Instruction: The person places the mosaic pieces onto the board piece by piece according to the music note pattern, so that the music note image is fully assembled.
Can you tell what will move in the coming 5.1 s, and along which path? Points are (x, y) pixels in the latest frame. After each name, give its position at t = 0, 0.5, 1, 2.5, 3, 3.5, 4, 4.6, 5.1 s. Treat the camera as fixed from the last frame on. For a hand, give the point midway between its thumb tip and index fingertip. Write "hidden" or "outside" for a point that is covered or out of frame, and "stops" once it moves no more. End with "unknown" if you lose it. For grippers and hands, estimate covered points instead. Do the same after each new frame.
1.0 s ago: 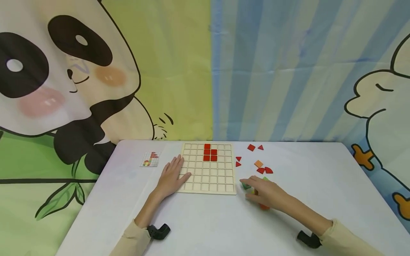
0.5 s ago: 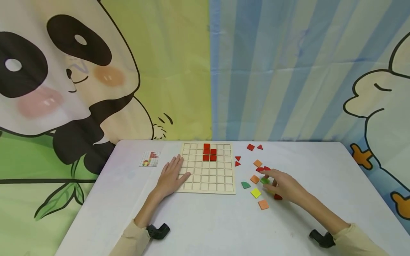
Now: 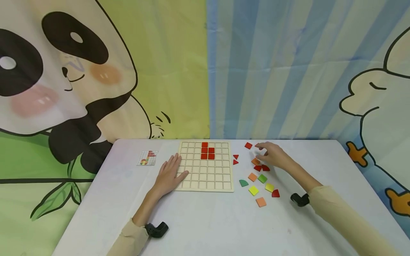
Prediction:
red square tile: (248, 146) (249, 145) (236, 149) (218, 157) stops
red triangle tile: (258, 146) (258, 146) (258, 146) (258, 146) (258, 146) (258, 146) (258, 146) (258, 147) (231, 148)
right hand: (254, 154) (245, 147) (232, 151) (215, 161) (243, 156) (256, 149) (255, 150) (255, 150) (227, 152)

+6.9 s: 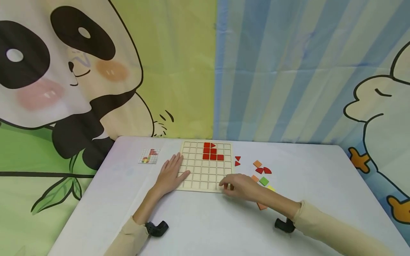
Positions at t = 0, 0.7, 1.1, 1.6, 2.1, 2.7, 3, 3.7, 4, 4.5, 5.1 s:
red triangle tile: (238, 159) (238, 159) (238, 159) (239, 158) (238, 157) (224, 149) (223, 149) (220, 151) stops
right hand: (221, 190) (239, 193) (236, 171) (236, 161) (235, 161) (219, 154) (218, 154) (217, 154) (222, 155) (241, 176) (234, 166)

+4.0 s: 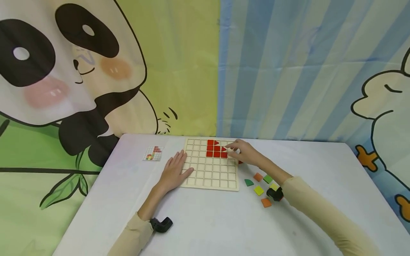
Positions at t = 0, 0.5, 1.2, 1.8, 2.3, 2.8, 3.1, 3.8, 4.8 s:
red triangle tile: (240, 162) (240, 162) (241, 161) (234, 153) (232, 153) stops
right hand: (226, 153) (245, 174) (238, 164) (229, 158) (227, 157) (226, 154) (226, 155) (241, 187) (269, 193)

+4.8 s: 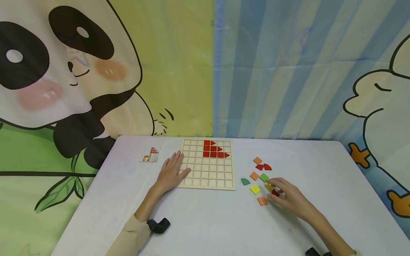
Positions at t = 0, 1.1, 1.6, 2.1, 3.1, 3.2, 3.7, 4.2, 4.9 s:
orange square tile: (254, 176) (253, 175) (231, 164) (204, 162) stops
right hand: (265, 191) (251, 179) (230, 168) (208, 166) (206, 167) (208, 170) (250, 187) (266, 190) (263, 187)

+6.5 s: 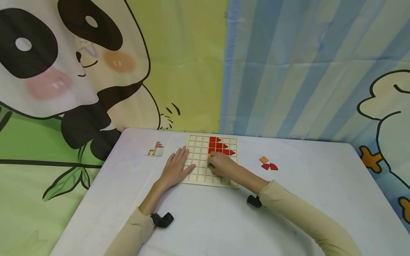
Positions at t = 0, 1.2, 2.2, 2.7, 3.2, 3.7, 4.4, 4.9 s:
orange square tile: (263, 159) (263, 159) (236, 165) (209, 173) stops
right hand: (210, 169) (262, 165) (235, 167) (208, 176) (209, 174) (230, 196) (275, 177) (274, 174)

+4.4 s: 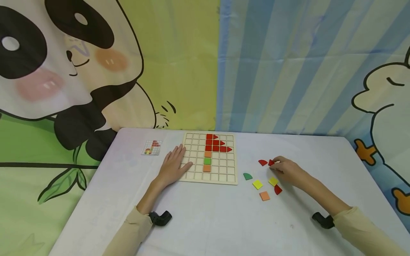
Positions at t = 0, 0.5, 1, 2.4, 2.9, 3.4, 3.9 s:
red quarter-circle tile: (271, 163) (271, 165) (272, 169) (208, 177) stops
right hand: (272, 173) (271, 170) (272, 173) (204, 182) (203, 184) (248, 197) (270, 191)

